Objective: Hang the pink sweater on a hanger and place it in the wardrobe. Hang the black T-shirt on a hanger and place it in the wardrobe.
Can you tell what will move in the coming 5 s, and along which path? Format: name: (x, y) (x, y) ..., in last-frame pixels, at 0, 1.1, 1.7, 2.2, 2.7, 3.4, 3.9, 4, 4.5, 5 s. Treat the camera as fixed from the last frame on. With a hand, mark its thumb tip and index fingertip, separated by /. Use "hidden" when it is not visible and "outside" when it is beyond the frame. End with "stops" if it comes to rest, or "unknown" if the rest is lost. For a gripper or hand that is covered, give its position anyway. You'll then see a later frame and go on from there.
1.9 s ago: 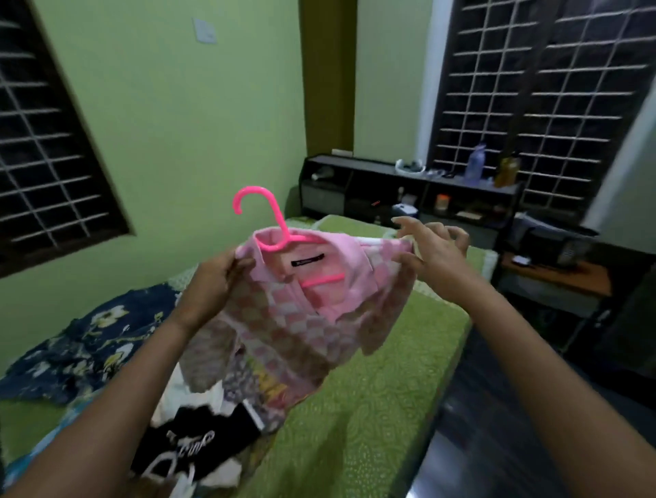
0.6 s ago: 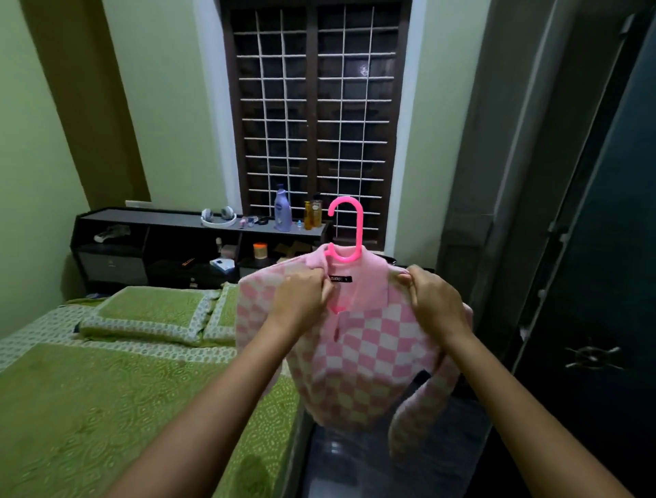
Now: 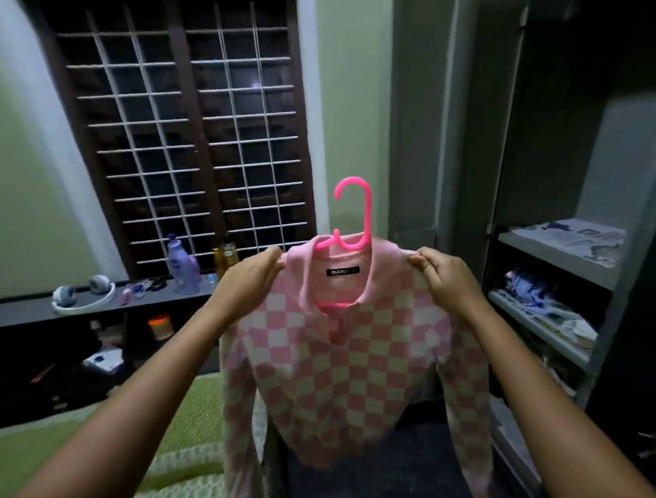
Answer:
pink checkered sweater: (343, 365) (517, 246) (593, 210) outside outside outside outside outside outside outside
pink plastic hanger: (346, 246) (578, 182) outside outside outside outside stops
left hand: (290, 260)/(276, 266) (500, 178)/(498, 181) (632, 129)/outside outside outside outside outside outside outside (597, 185)/(627, 195)
right hand: (412, 256)/(418, 271) (603, 198)/(616, 212) outside outside outside outside outside outside outside (636, 216)/outside

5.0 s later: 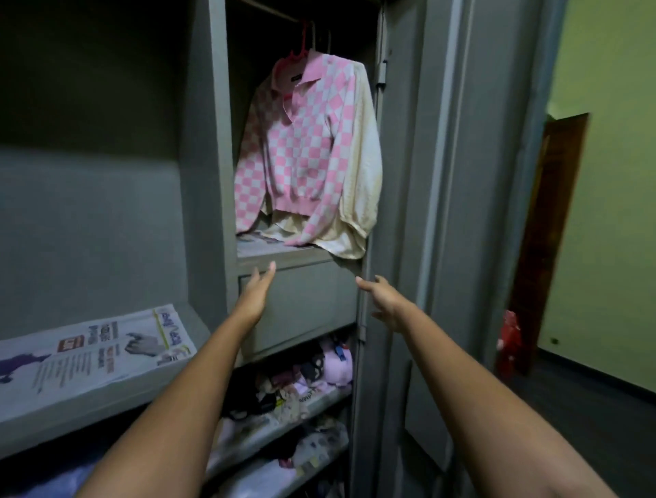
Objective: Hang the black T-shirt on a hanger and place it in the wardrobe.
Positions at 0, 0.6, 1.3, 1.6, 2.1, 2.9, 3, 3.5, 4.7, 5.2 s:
left hand: (281, 264)/(265, 267) (593, 357)/(570, 350) outside outside outside outside outside outside outside outside
right hand: (356, 278)/(372, 276) outside outside outside outside outside outside outside outside outside

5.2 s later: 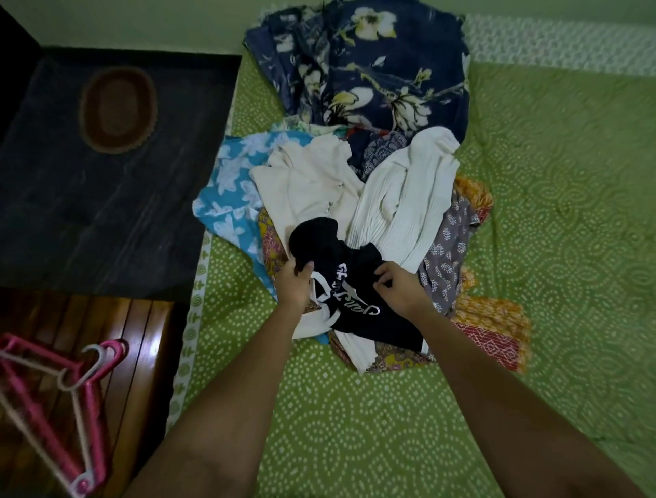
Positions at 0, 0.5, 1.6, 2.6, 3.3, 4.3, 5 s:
black San Francisco T-shirt: (346, 287) (371, 272) (371, 362) (351, 387) (351, 387) (351, 387) (346, 407)
white plastic hanger: (56, 400) (56, 400) (56, 400) (56, 400) (56, 400) (265, 359) (402, 358)
left hand: (312, 260)/(307, 259) (359, 164)/(353, 195) outside (42, 440)/(47, 416) outside (224, 363)/(217, 378) (301, 328)/(302, 328)
right hand: (375, 282)/(378, 270) (369, 188)/(361, 182) outside (338, 367)/(360, 342) (69, 384)/(75, 385) (275, 355)/(265, 366) (439, 347)/(431, 365)

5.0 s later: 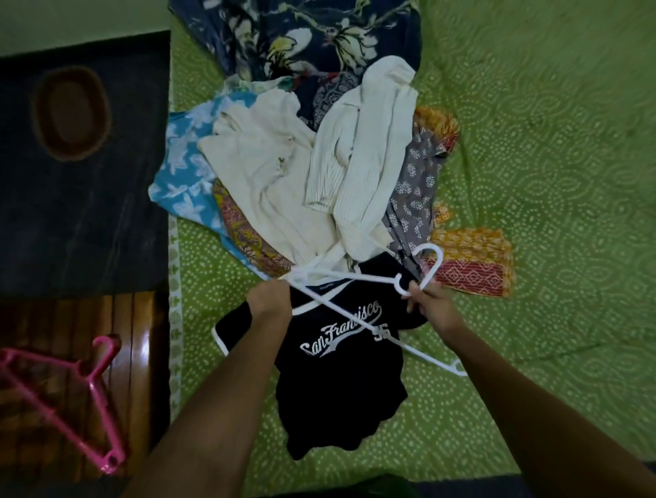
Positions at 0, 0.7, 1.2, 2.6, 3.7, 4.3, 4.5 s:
black San Francisco T-shirt: (338, 359) (341, 358) (349, 346) outside hidden hidden hidden
white plastic hanger: (379, 303) (352, 294) (354, 276) hidden hidden hidden hidden
left hand: (274, 291)/(277, 292) (305, 296)/(295, 279) (333, 301)/(325, 252) unknown
right hand: (412, 285)/(405, 303) (358, 269)/(364, 287) (356, 249)/(359, 267) outside unknown

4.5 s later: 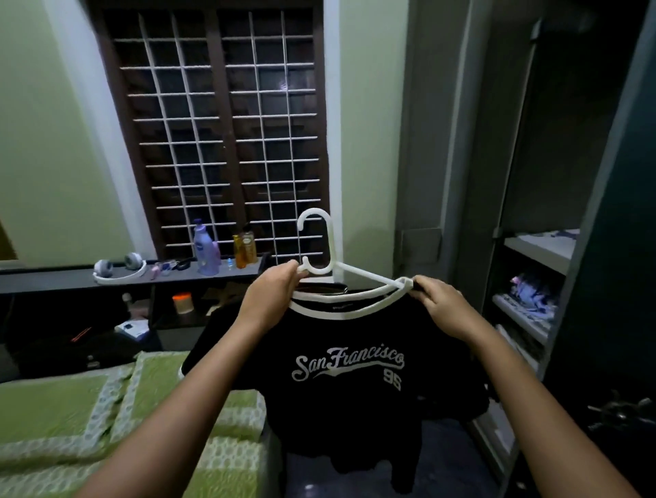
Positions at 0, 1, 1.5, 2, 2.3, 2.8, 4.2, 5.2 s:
black San Francisco T-shirt: (346, 375) (429, 255) (480, 231) (507, 217) (496, 213) (496, 216) (625, 175) outside
white plastic hanger: (326, 275) (461, 214) (528, 205) (585, 188) (590, 185) (598, 186) outside outside
left hand: (305, 273)/(294, 284) (391, 210)/(389, 220) (497, 193)/(492, 202) (553, 186)/(543, 194) (562, 181)/(554, 190) (567, 180)/(560, 189) (622, 98)/(636, 79) outside
right hand: (411, 291)/(408, 297) (489, 222)/(491, 231) (573, 220)/(570, 227) (620, 187)/(618, 198) (615, 216)/(635, 197) (626, 200)/(636, 205) outside outside

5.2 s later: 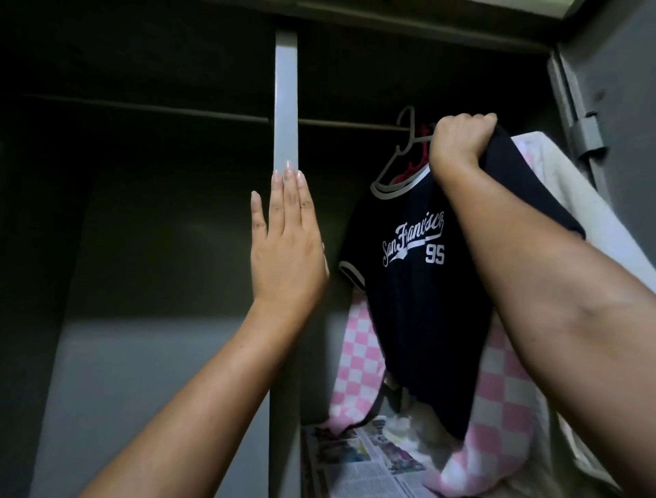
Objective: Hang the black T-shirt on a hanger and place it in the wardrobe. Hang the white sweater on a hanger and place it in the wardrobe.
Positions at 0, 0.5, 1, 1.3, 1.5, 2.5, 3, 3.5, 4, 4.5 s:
left hand: (315, 237)/(293, 172) (334, 258)/(290, 189) (216, 386)/(195, 396) outside unknown
right hand: (457, 132)/(459, 133) (422, 221)/(432, 183) (408, 430)/(425, 439) outside unknown

